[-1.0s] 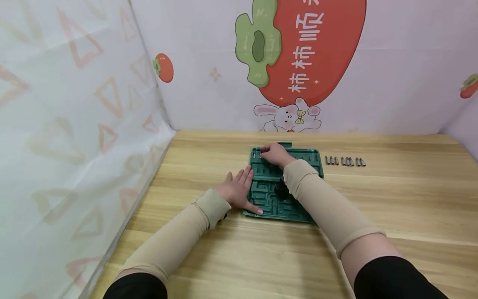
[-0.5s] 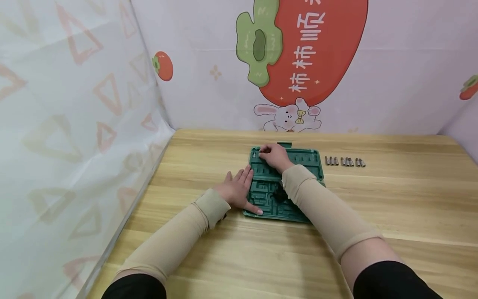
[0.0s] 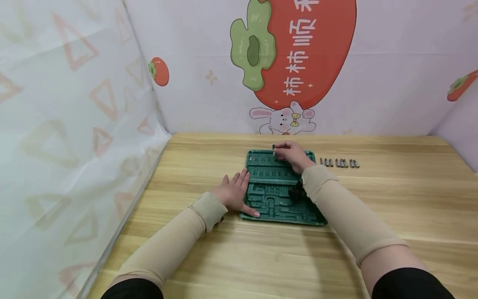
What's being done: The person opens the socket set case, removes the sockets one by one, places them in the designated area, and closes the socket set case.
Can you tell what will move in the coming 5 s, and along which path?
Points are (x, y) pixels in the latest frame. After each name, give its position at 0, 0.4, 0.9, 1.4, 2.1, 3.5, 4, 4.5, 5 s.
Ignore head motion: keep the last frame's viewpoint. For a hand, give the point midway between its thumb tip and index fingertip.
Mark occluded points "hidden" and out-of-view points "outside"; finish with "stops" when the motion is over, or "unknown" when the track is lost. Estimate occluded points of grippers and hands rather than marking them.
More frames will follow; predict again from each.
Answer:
small silver socket: (275, 154) (300, 152) (327, 154) (354, 156) (362, 162) (359, 164) stops
right hand: (275, 147) (301, 145) (327, 148) (353, 153) (365, 159) unknown

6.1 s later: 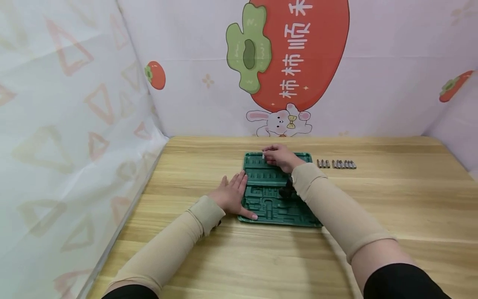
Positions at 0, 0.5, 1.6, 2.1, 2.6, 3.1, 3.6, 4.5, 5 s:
green plastic socket set case: (281, 188) (281, 188) (281, 188) (281, 188) (281, 188) (281, 188) (281, 188) (283, 186) (280, 169)
small silver socket: (264, 155) (288, 152) (341, 152) (360, 155) (360, 163) (358, 163) (359, 163) stops
right hand: (264, 151) (288, 147) (340, 147) (361, 152) (361, 160) (360, 160) unknown

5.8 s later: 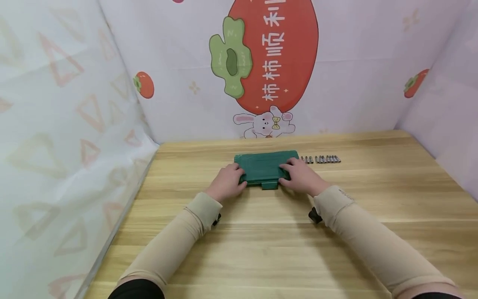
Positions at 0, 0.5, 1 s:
left hand: (246, 176) (262, 173) (260, 170)

